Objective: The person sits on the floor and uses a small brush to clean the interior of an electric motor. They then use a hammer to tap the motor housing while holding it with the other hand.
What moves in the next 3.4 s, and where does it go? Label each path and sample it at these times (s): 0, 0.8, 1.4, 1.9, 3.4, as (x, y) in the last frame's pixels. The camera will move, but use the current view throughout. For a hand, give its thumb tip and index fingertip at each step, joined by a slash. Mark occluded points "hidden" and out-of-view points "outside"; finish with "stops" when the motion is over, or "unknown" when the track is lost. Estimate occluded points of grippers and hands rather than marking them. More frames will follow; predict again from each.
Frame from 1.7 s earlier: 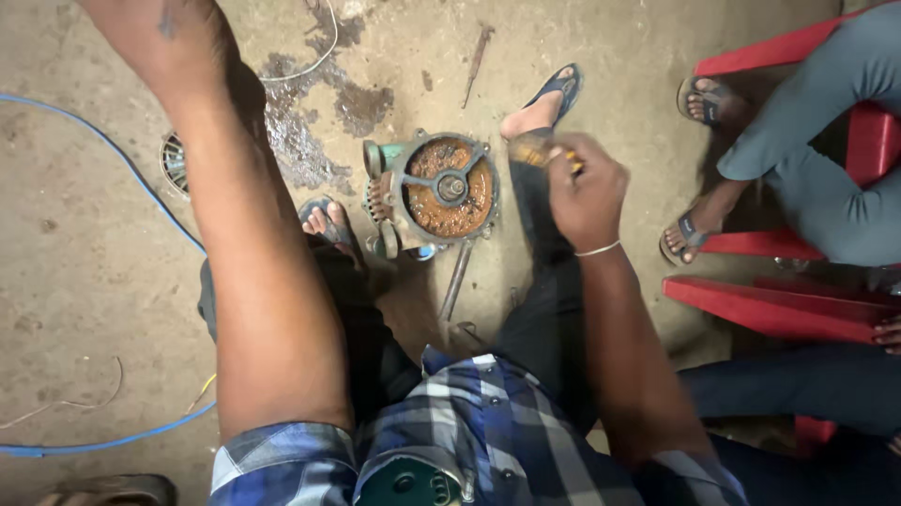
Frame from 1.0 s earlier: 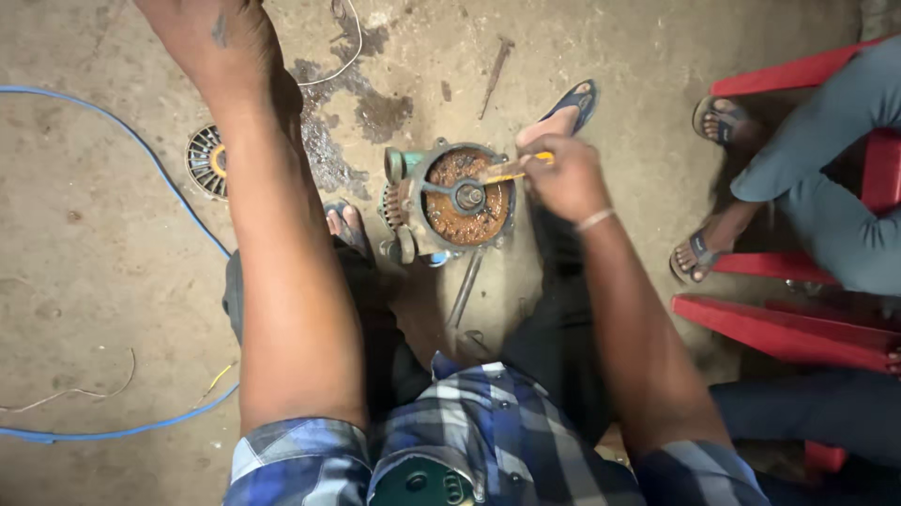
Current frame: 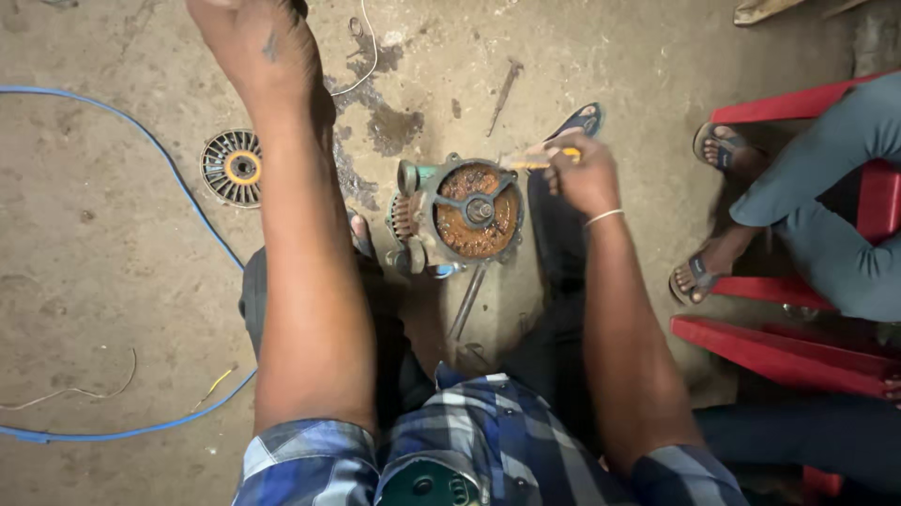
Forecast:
small yellow-handled brush: (542, 157) (486, 163) (542, 222) (537, 232) (534, 200)
left hand: outside/(263, 7) outside/(262, 15) outside outside outside
right hand: (540, 145)/(538, 144) (509, 153)/(505, 144) (549, 239)/(548, 217) (536, 239)/(541, 221) (540, 205)/(537, 186)

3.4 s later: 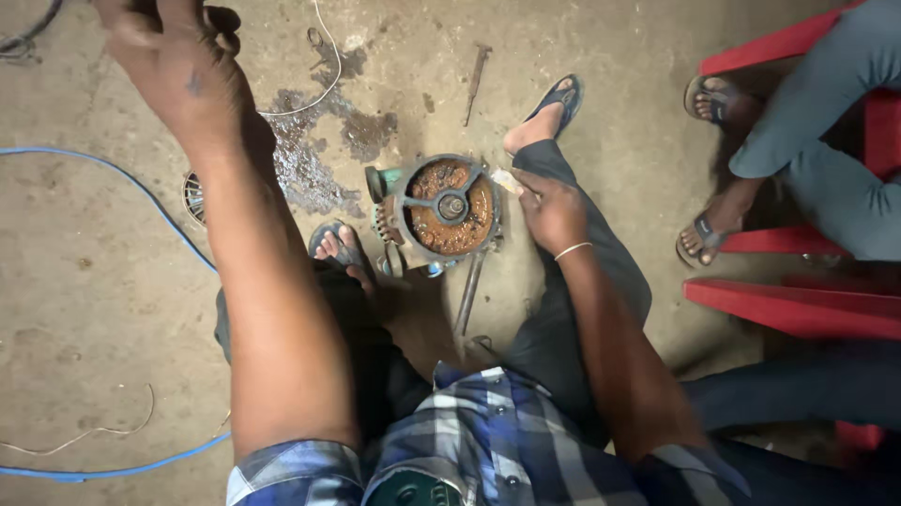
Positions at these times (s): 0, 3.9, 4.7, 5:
small yellow-handled brush: (514, 186) hidden hidden (507, 272)
right hand: (521, 190)/(514, 172) (522, 265)/(526, 248) (511, 243)/(508, 240) (521, 238)/(511, 237)

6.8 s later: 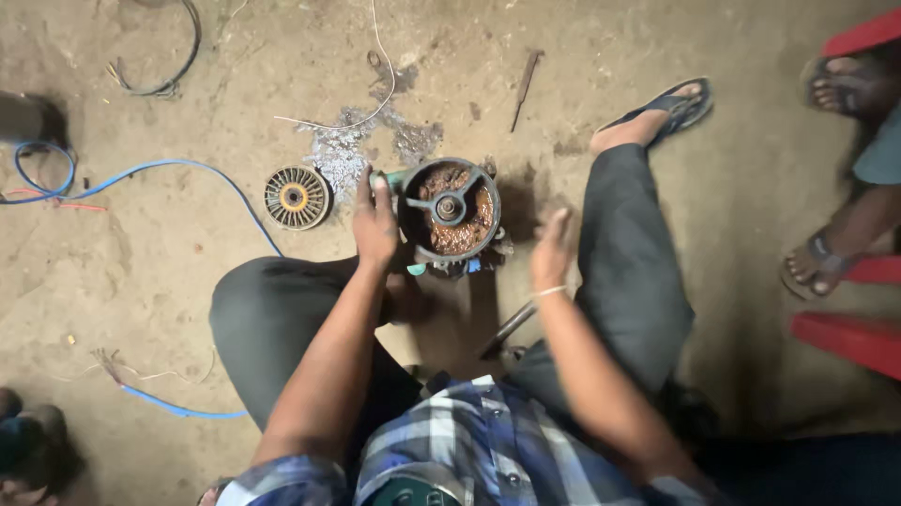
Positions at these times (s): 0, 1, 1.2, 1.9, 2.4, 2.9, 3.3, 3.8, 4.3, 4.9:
electric pump motor: (445, 216) (486, 174) (481, 159) (429, 135) (423, 142) (419, 132) (410, 128) (433, 160) (489, 213) (428, 151)
left hand: (380, 172)/(366, 157) (419, 106)/(420, 113) (424, 93)/(427, 114) (368, 114)/(341, 121) (373, 99)/(312, 78) (330, 78)/(312, 70) (311, 65)/(308, 69) (343, 104)/(331, 113) (429, 142)/(420, 131) (428, 120)/(402, 89)
right hand: (567, 197)/(559, 187) (604, 111)/(577, 95) (540, 120)/(527, 121) (344, 28)/(359, 19) (572, 171)/(556, 185) (510, 126)/(491, 141) (478, 130)/(472, 122) (507, 164)/(485, 161) (560, 238)/(540, 229) (475, 164)/(468, 163)

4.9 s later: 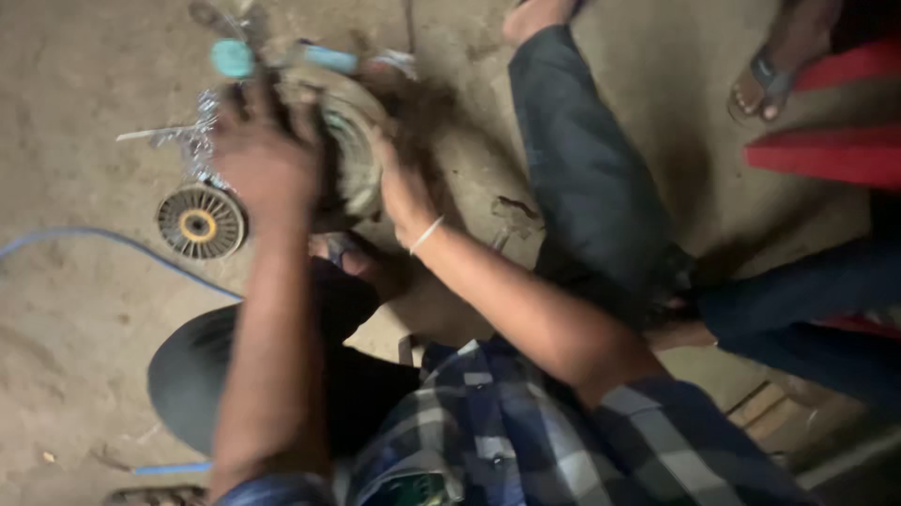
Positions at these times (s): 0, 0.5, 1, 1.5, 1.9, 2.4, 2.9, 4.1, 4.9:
electric pump motor: (327, 141) (291, 106) (245, 105) (241, 105) stops
metal-handled hammer: (507, 228) (496, 244) (438, 189) (494, 53) (414, 147) (394, 135) (439, 119) (383, 141) (410, 152)
left hand: (308, 94)/(255, 63) (214, 52)/(172, 41) (128, 33)/(122, 44) (121, 32)/(119, 49) (122, 32)/(111, 48) (120, 42)/(107, 55) (122, 40)/(109, 55) (130, 35)/(111, 59) (133, 43)/(113, 66)
right hand: (387, 127)/(378, 121) (468, 215)/(487, 219) (422, 153)/(421, 164) (465, 51)/(470, 83) (391, 135)/(394, 146) (373, 123)/(380, 136) (415, 112)/(429, 107) (382, 109)/(382, 113) (384, 142)/(405, 123)

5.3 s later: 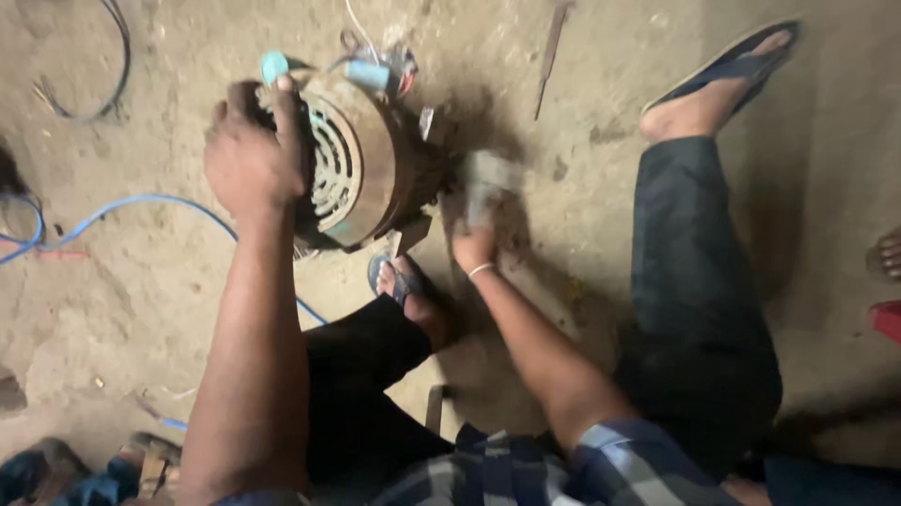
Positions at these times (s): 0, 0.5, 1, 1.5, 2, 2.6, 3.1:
electric pump motor: (358, 157) (358, 156) (355, 157) (362, 152) (454, 194) (523, 216) (547, 221)
metal-handled hammer: (480, 204) (522, 138) (587, 41) (557, 43) stops
left hand: (284, 81)/(261, 90) (285, 81)/(260, 92) (285, 82)/(261, 94) (309, 74)/(276, 85) (498, 161)/(451, 118) (623, 261)/(630, 231) (560, 222)/(570, 176)
right hand: (467, 192)/(499, 169) (513, 153)/(526, 128) (584, 89)/(585, 39) (515, 176)/(541, 143) (551, 152)/(520, 136) (625, 202)/(591, 187) (644, 218)/(615, 196)

